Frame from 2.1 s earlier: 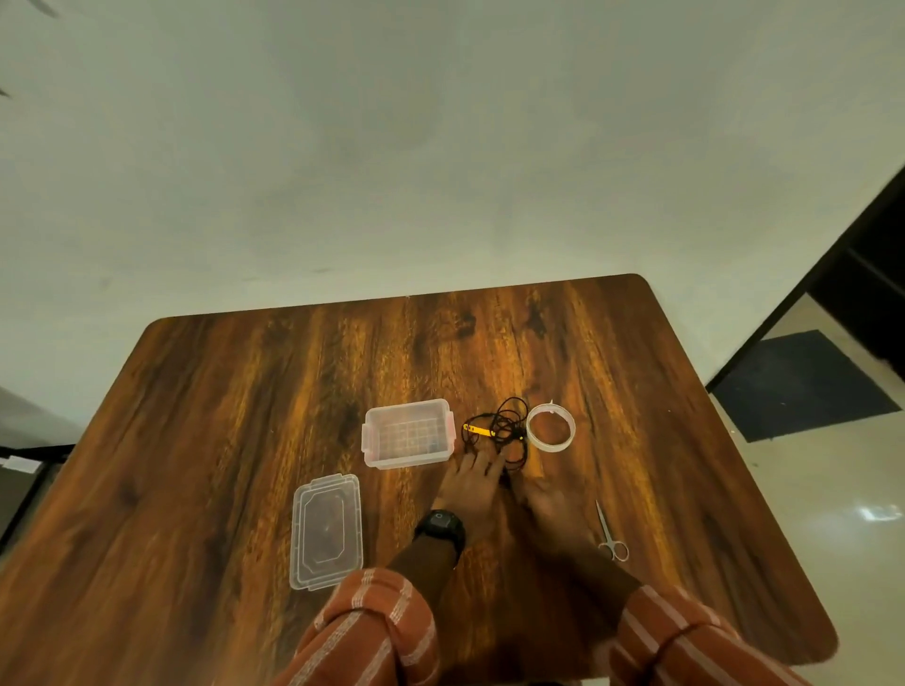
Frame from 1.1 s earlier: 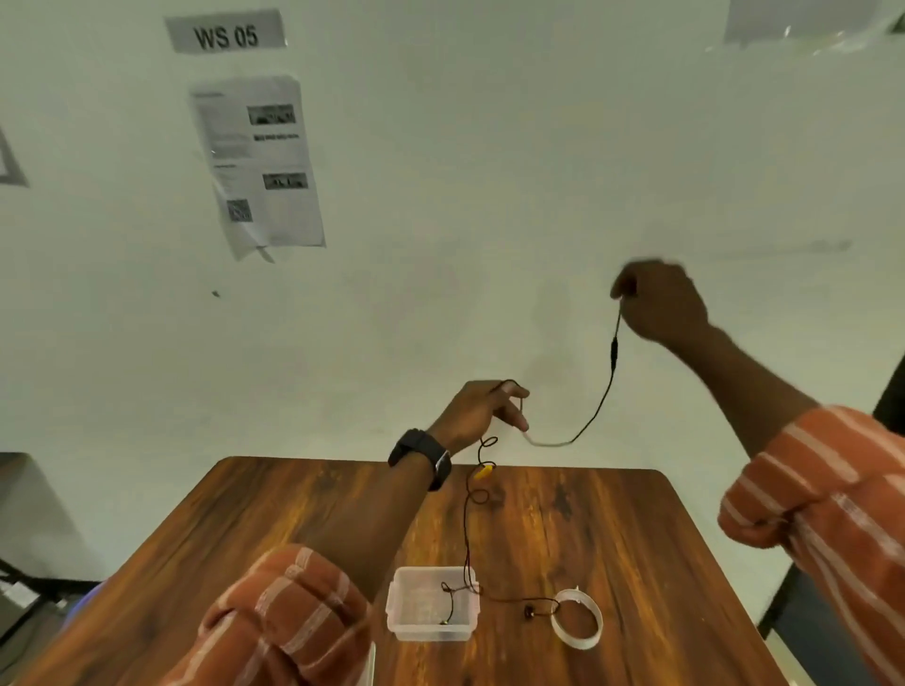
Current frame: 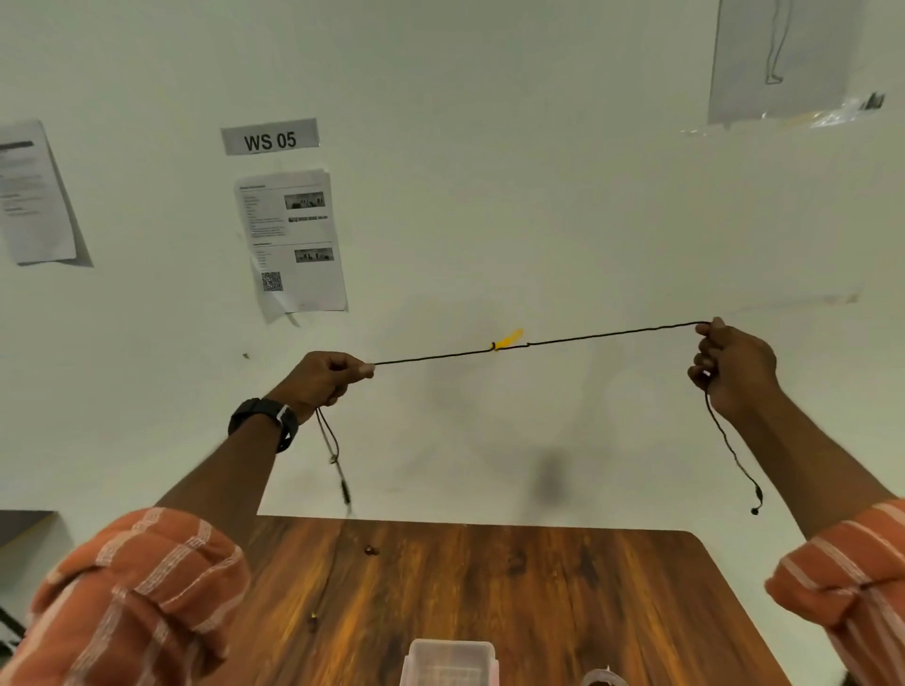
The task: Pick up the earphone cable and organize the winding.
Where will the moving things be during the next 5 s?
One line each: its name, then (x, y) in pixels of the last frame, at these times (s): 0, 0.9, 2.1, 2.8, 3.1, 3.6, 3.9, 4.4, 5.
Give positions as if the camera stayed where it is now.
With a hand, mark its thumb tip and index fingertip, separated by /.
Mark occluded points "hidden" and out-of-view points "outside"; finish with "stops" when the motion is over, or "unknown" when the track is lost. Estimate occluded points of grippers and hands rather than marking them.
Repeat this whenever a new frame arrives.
black earphones with yellow tag: (506, 347) (443, 362) (533, 353) (514, 345) (527, 323) (492, 364) (477, 444) (438, 327) (502, 268)
left hand: (368, 369)/(367, 378) (418, 233)/(434, 247) (511, 352)/(512, 341) (497, 335)/(494, 348) (407, 363)/(413, 375) (293, 389)/(287, 401) (311, 370)/(311, 384) (428, 320)/(435, 325) (406, 358)/(415, 369)
right hand: (711, 327)/(697, 332) (550, 370)/(531, 360) (548, 279)/(535, 285) (529, 347)/(530, 363) (637, 292)/(640, 298) (644, 342)/(660, 354) (596, 379)/(587, 382) (435, 307)/(440, 335) (525, 237)/(521, 262)

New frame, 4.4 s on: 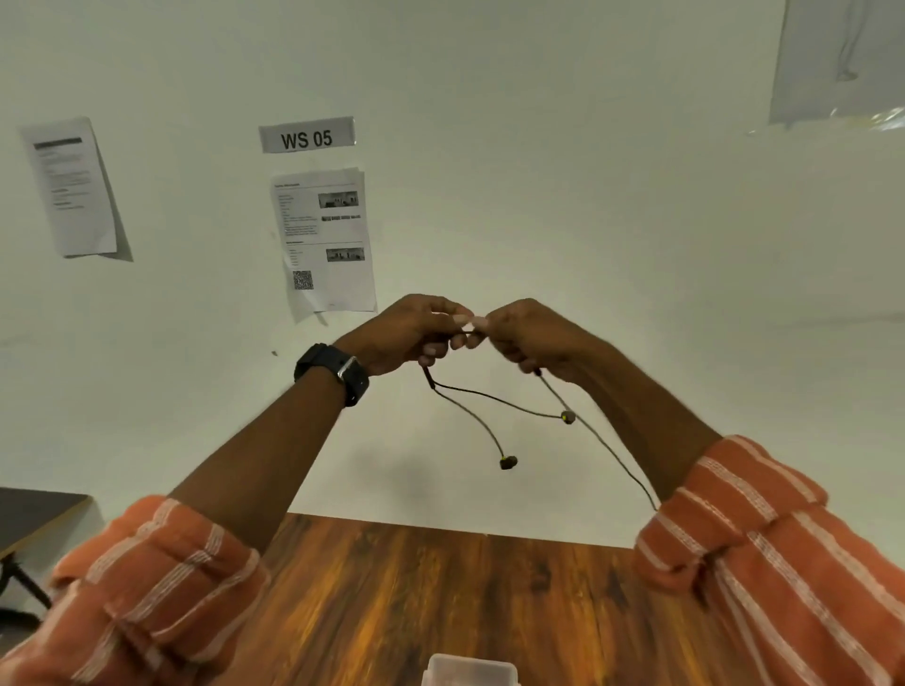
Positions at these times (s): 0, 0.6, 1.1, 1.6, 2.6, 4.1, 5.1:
black earphones with yellow tag: (474, 334) (545, 272) (482, 312) (482, 302) (484, 358) (491, 425) (518, 384)
left hand: (466, 326)/(473, 332) (445, 367)/(455, 380) (442, 215)/(454, 197) (434, 229)/(471, 224) (473, 281)/(482, 265) (498, 394)/(533, 422) (507, 346)/(548, 345)
right hand: (475, 314)/(479, 343) (571, 241)/(566, 268) (499, 332)/(482, 347) (492, 318)/(475, 334) (504, 381)/(485, 390) (540, 331)/(532, 360) (538, 418)/(526, 437)

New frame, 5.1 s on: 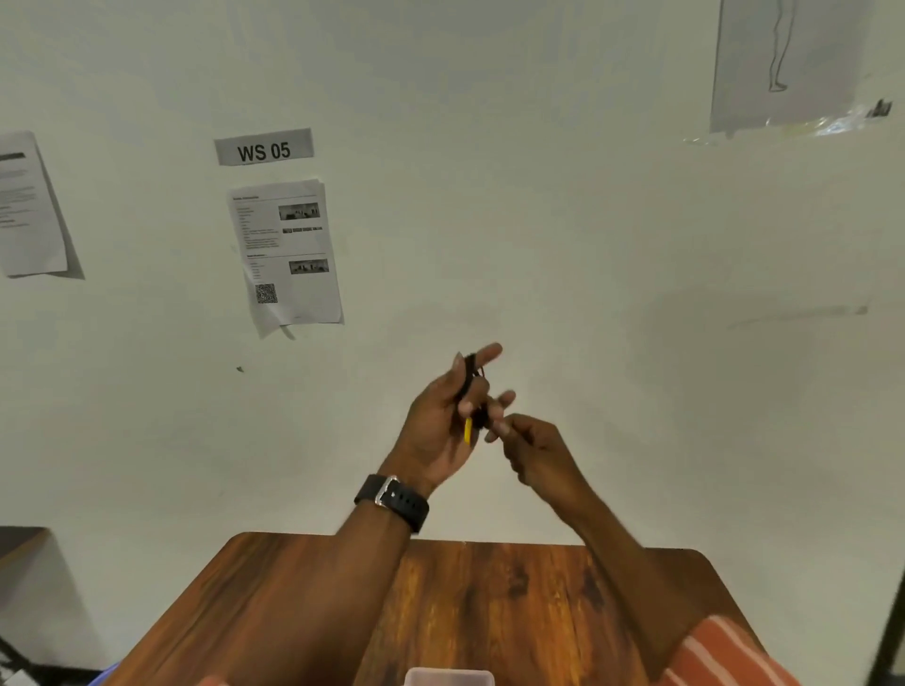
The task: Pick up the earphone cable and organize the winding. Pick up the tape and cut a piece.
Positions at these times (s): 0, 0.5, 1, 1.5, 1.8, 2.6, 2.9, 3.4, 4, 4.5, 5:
black earphones with yellow tag: (474, 393) (476, 408) (489, 413) (469, 432) (485, 489) outside outside outside stops
white tape roll: hidden hidden outside outside outside outside outside outside (547, 649) (493, 566) (501, 554)
left hand: (462, 355)/(503, 352) (482, 391)/(493, 407) (474, 377)/(522, 389) (445, 400)/(462, 423) (456, 457)/(479, 473) outside outside outside (509, 618)/(509, 593) (469, 533)/(478, 524) (460, 503)/(465, 506)
right hand: (498, 425)/(486, 444) (513, 402)/(504, 421) (500, 415)/(494, 432) (486, 422)/(481, 452) (500, 477)/(496, 489) outside outside outside outside/(556, 677) (500, 599)/(504, 570) (499, 589)/(509, 570)

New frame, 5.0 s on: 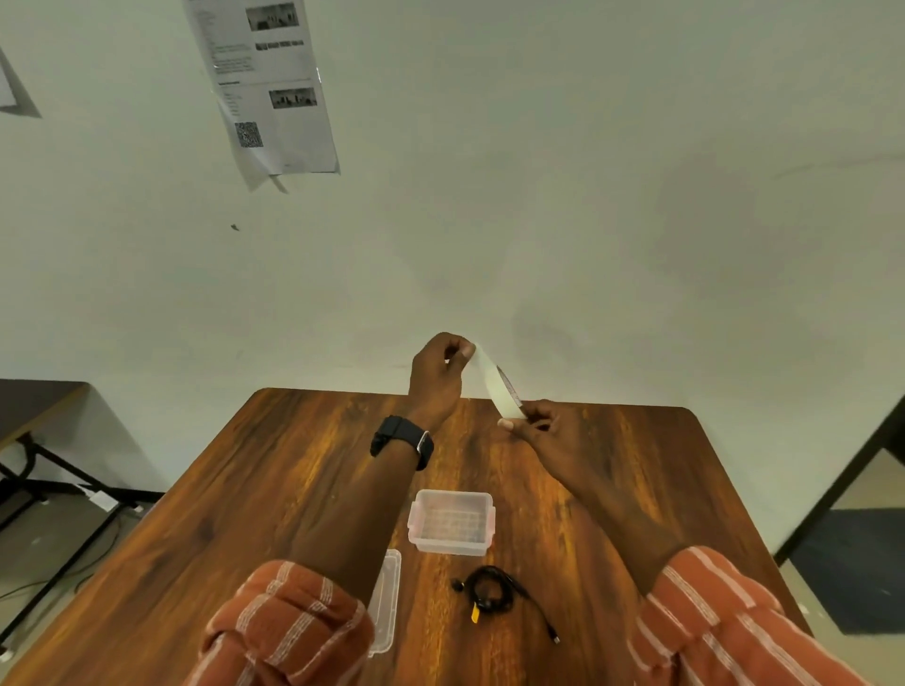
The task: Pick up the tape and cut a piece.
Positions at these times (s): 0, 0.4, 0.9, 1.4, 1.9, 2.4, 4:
white tape roll: (505, 393) (586, 544) (607, 642) (636, 648) (583, 545) (525, 430) (482, 359)
small metal scissors: (646, 673) (646, 673) (646, 673) (648, 661) (617, 550) (584, 431) (498, 327)
left hand: (466, 350)/(471, 352) (501, 407)/(503, 402) (554, 560)/(556, 563) (638, 653)/(631, 624) (644, 634)/(634, 631) (526, 404)/(523, 405) (469, 306)/(469, 304)
right hand: (501, 424)/(511, 410) (584, 555)/(583, 549) (650, 622)/(646, 622) outside/(647, 678) (641, 672)/(634, 674) (578, 445)/(572, 427) (506, 353)/(515, 334)

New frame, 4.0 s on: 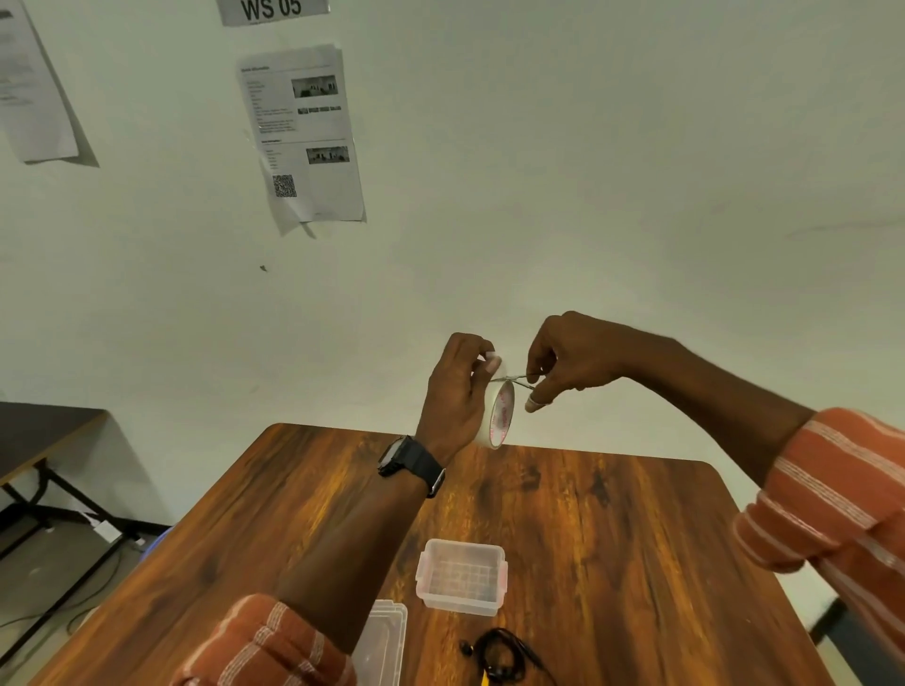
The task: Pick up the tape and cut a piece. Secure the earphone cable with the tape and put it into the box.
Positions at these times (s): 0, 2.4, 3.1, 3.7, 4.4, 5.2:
black earphones with yellow tag: (499, 655) (499, 655) (499, 655) (510, 650) (510, 655) (524, 593)
white tape roll: (502, 413) (591, 620) stops
small metal scissors: (518, 380) (602, 672) stops
piece of white tape: hidden (540, 508) (547, 504) (594, 671) (547, 649) (543, 571)
left hand: (489, 358)/(489, 355) (537, 502)/(539, 507) (545, 506)/(551, 512) (522, 665)/(516, 646) (502, 645)/(497, 605) (528, 565)/(544, 566)
right hand: (525, 406)/(534, 387) (566, 523)/(542, 537) (549, 522)/(544, 522) (589, 682)/(587, 682) (546, 660)/(545, 663) (544, 589)/(547, 583)

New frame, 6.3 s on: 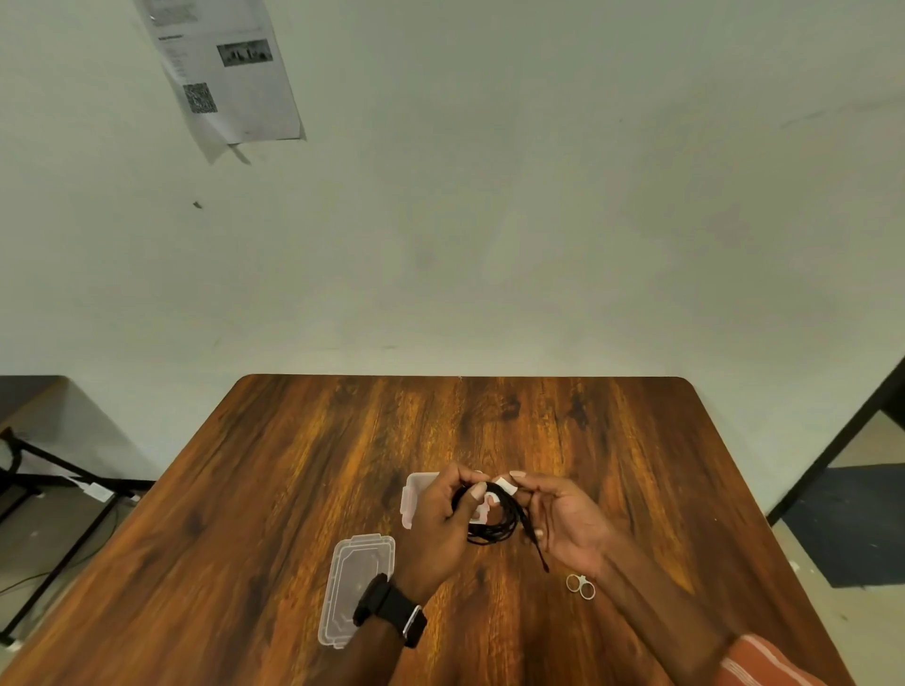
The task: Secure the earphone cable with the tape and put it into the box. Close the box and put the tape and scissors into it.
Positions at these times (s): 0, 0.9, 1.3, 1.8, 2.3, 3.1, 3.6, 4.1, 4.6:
black earphones with yellow tag: (489, 513) (433, 466) (432, 484) (444, 506) (477, 533) stops
piece of white tape: (505, 487) (447, 449) (446, 473) hidden hidden hidden (504, 536) stops
clear plastic lid: (355, 587) (355, 587) (355, 587) (355, 587) (355, 570) (468, 501) (481, 516) (476, 521) (477, 524)
clear plastic box with pink latches: (423, 498) (423, 498) (423, 498) (423, 498) (451, 504) (479, 552) (482, 534) stops
left hand: (478, 487)/(488, 482) (467, 527)/(491, 524) (410, 501)/(405, 492) (423, 496)/(424, 489) (411, 603)/(386, 587) (430, 461)/(431, 468) (439, 515)/(440, 515) (445, 533)/(450, 526) (439, 536)/(441, 545)
right hand: (508, 478)/(487, 484) (442, 455)/(440, 450) (442, 473)/(440, 469) (460, 493)/(462, 488) (485, 512)/(486, 514) (509, 512)/(510, 501) (523, 540)/(529, 534) (516, 551)/(524, 543) (515, 546)/(523, 535)

